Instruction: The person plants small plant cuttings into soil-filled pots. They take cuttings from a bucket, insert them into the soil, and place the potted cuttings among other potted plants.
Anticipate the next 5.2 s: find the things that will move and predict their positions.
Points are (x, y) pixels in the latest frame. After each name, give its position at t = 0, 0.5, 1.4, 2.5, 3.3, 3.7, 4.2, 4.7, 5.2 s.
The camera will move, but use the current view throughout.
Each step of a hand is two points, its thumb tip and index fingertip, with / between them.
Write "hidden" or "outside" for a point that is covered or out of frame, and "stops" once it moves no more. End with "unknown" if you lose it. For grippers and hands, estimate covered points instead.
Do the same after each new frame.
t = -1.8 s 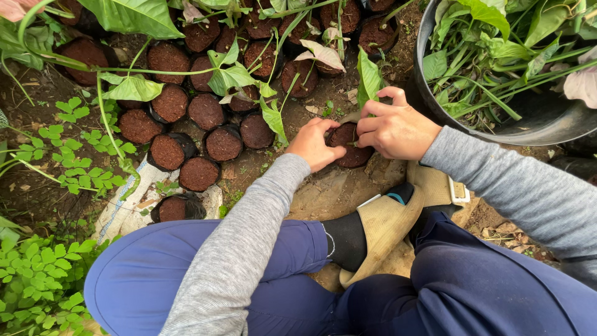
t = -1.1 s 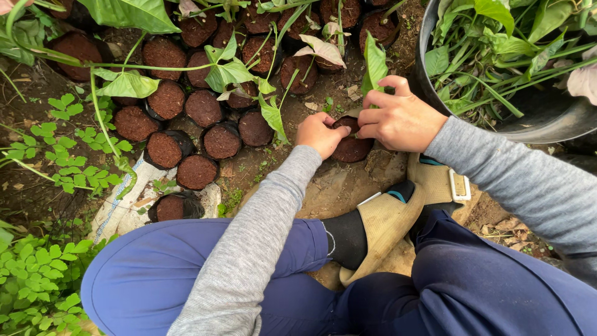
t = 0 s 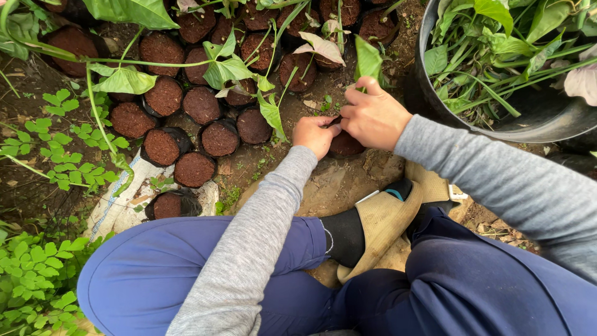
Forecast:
black soil-filled bag pot: (345, 139) (347, 142) (345, 140) (349, 145) (350, 148) (351, 147) (347, 148) (349, 147) (358, 145)
cutting with pointed green leaf: (367, 67) (393, 71) (360, 97) stops
right hand: (353, 129)/(353, 127) (359, 125)/(357, 125) (369, 138)/(361, 128) (373, 148)/(353, 135) (370, 143)/(356, 129) (368, 143)/(353, 129) (362, 156)/(352, 139) (371, 164)/(356, 135) (410, 139)/(404, 122)

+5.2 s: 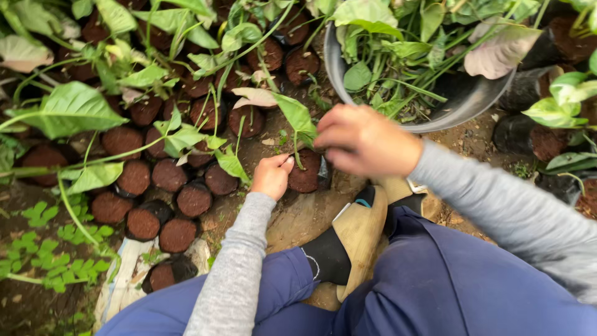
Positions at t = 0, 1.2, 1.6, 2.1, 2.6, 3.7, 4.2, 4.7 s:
black soil-filled bag pot: (307, 172) (316, 179) stops
cutting with long pale stem and broad leaf: hidden (369, 21) (369, 21) outside (329, 58) (338, 246) (310, 237) (296, 231)
left hand: (291, 161)/(291, 156) (305, 171)/(304, 159) (305, 170)/(303, 159) (307, 164)/(300, 149) (304, 138)/(299, 117) (312, 211)/(321, 205) (302, 189)/(290, 177) (299, 188)/(299, 181)
right hand: (338, 158)/(326, 146) outside (387, 89)/(395, 95) (379, 45)/(381, 62) (323, 100)/(327, 121) (326, 197)/(310, 189) (331, 200)/(327, 195) (329, 197)/(326, 191)

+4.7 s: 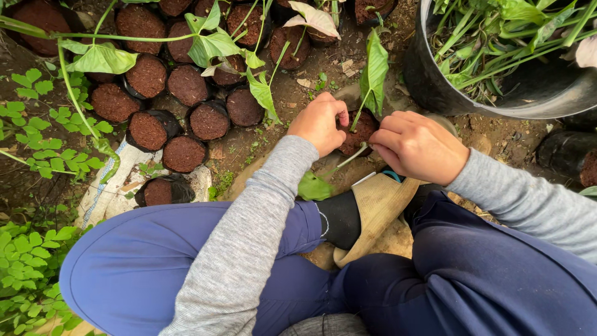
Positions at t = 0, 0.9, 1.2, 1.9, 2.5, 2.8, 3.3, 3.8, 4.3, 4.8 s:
black soil-filled bag pot: (356, 133) (355, 134) (354, 134) (356, 134) (357, 130) (358, 126) (359, 125) (321, 41) outside outside
cutting with pointed green leaf: (373, 79) (373, 79) (373, 79) (373, 79) (373, 79) (373, 79) (373, 79) outside outside outside
cutting with long pale stem and broad leaf: (326, 177) (321, 181) (322, 180) (322, 179) (322, 176) (322, 176) (322, 176) (264, 147) (109, 159) outside
left hand: (337, 135)/(339, 127) (336, 134)/(348, 119) (337, 135)/(348, 119) (338, 135)/(341, 104) (348, 145)/(341, 113) (346, 139)/(340, 112) (346, 123)/(338, 129) (290, 25)/(289, 54) outside outside
right hand: (378, 151)/(377, 144) (369, 162)/(373, 159) (365, 159)/(364, 154) (368, 156)/(374, 152) (375, 156)/(371, 138) (380, 167)/(354, 133) (378, 163)/(356, 134) (399, 60)/(388, 31) outside (159, 45)/(151, 41)

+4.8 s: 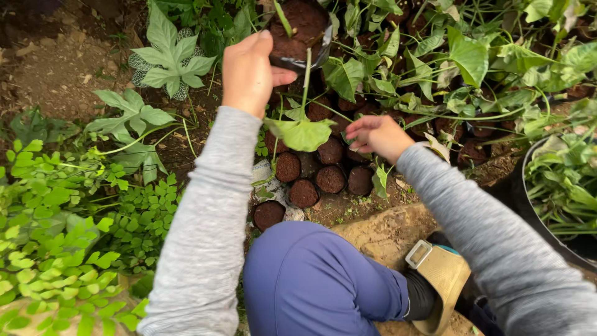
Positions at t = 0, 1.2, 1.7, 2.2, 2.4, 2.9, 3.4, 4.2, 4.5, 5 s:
black soil-filled bag pot: (298, 33) (319, 138) (301, 81) (305, 80) (307, 83) (304, 90) hidden hidden hidden hidden
cutting with pointed green leaf: (282, 17) (323, 87) (307, 41) hidden hidden hidden hidden hidden hidden hidden
cutting with long pale stem and broad leaf: (302, 121) (300, 179) (323, 114) hidden hidden hidden hidden hidden hidden hidden
left hand: (263, 33)/(281, 37) (304, 128)/(308, 141) (289, 80)/(297, 82) (301, 82)/(302, 86) (297, 86)/(294, 87) (300, 92)/(299, 93) (304, 100)/(304, 96) (329, 77)/(330, 72) (330, 70)/(334, 66) (326, 68)/(329, 66)
right hand: (356, 133)/(347, 128) (330, 56)/(327, 54) (335, 46)/(334, 43) (342, 56)/(341, 46) (343, 57)/(342, 47) (342, 71)/(356, 39) (360, 84)/(365, 56) (334, 105)/(342, 99) (331, 104)/(337, 103) (345, 97)/(347, 104)

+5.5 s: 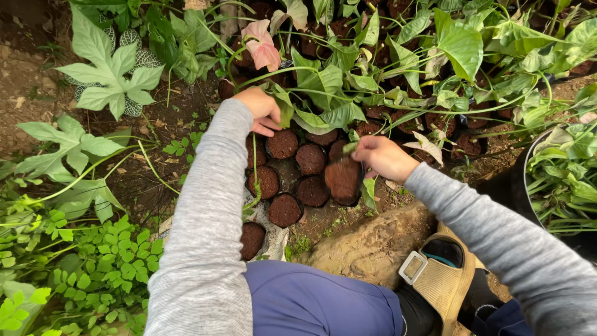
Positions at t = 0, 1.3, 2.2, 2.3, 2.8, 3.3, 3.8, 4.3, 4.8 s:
black soil-filled bag pot: (343, 179) (515, 229) (424, 207) (422, 213) (428, 215) (426, 214) (428, 215) (429, 209) (427, 209)
left hand: (279, 118)/(282, 111) (511, 226)/(495, 199) (411, 208)/(392, 188) (411, 208)/(396, 197) (421, 224)/(409, 198) (419, 207)/(413, 192) (426, 215)/(421, 193) (428, 222)/(420, 192) (433, 216)/(420, 185)
right hand: (355, 156)/(357, 160) (544, 204)/(533, 209) (438, 210)/(440, 191) (435, 210)/(438, 195) (431, 207)/(437, 201) (430, 220)/(442, 204) (579, 208)/(555, 194) (545, 200)/(541, 193) (544, 207)/(529, 189)

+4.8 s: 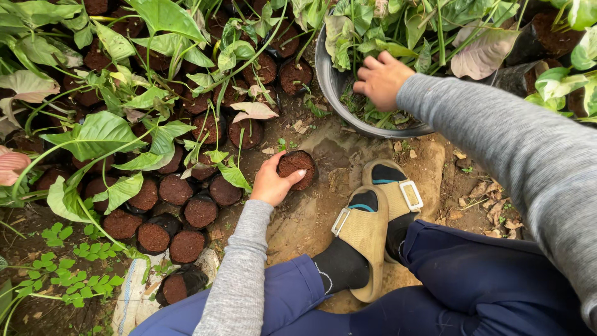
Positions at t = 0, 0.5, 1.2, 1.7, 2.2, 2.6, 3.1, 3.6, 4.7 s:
black soil-filled bag pot: (297, 170) (300, 173) (285, 182) stops
small wilted cutting: hidden (357, 77) (299, 101) (263, 117) (286, 112) (292, 109) (273, 114) (279, 130) (310, 133)
left hand: (303, 173)/(283, 152) (293, 161)/(282, 152) (292, 139)/(291, 132) (283, 138)/(283, 134) (277, 137)/(286, 132) (281, 137)/(289, 135) (281, 137)/(284, 133) (286, 141)/(286, 136) (282, 142)/(288, 133)
right hand: (379, 97)/(364, 88) (369, 78)/(364, 81) (309, 114)/(300, 106) (295, 124)/(290, 123) (288, 130)/(280, 126) (285, 140)/(263, 122) (286, 133)/(283, 127) (297, 140)/(287, 134) (290, 125)/(286, 129)

